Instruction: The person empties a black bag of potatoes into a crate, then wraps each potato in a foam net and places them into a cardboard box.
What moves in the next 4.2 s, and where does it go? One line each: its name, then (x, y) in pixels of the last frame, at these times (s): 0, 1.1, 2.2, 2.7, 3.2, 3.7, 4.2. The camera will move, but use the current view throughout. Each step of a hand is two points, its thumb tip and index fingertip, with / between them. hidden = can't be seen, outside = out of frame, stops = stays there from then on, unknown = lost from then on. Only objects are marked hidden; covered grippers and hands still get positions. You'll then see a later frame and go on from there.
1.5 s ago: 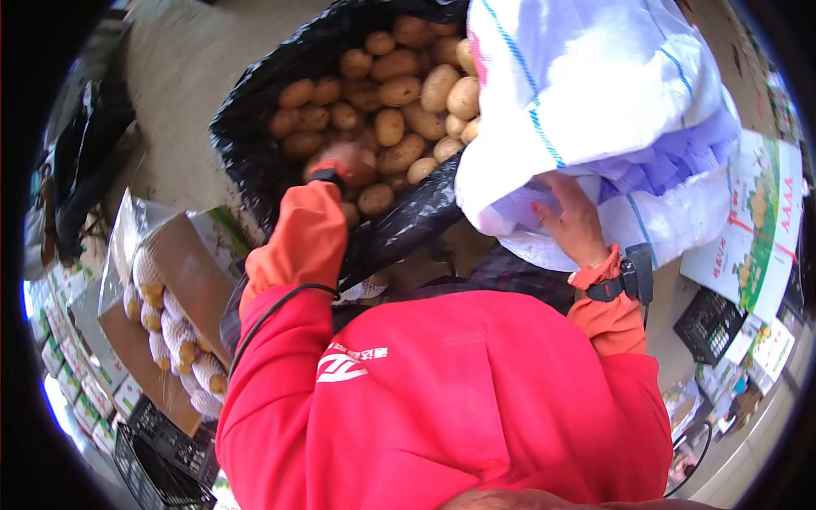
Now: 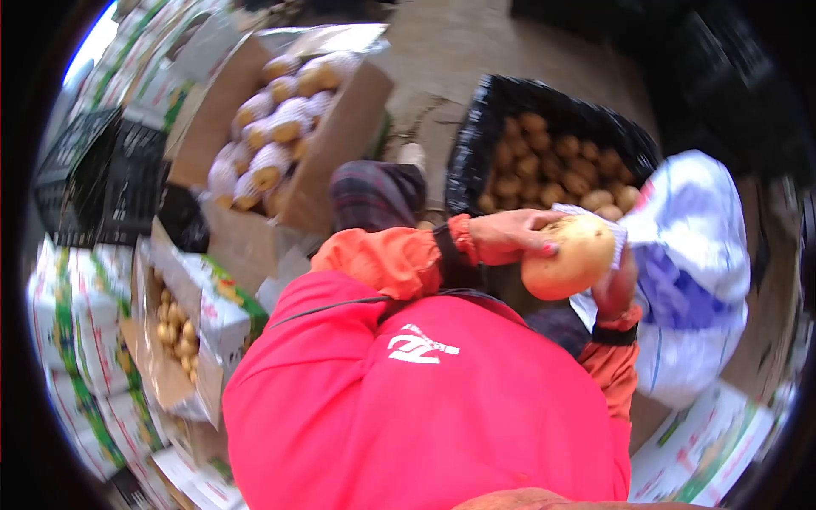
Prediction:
large yellow potato: (567, 258) (291, 89) hidden hidden hidden hidden hidden
white foam net: (604, 237) (293, 86) hidden hidden hidden hidden hidden
small oval potato: (552, 194) (552, 194) (541, 188) (559, 211) (547, 139) (180, 243) hidden
small oval potato: hidden hidden hidden hidden (579, 155) (200, 230) hidden
left hand: (555, 255)/(584, 230) (296, 106)/(294, 103) (557, 189)/(547, 186) (570, 215)/(566, 206) (529, 115)/(566, 129) (161, 261)/(178, 228) (260, 145)/(270, 142)
right hand: (615, 235)/(592, 217) (607, 253)/(605, 250) (631, 295)/(643, 287) (637, 287)/(643, 284) (652, 280)/(659, 272) (658, 275)/(665, 261) (663, 286)/(672, 283)

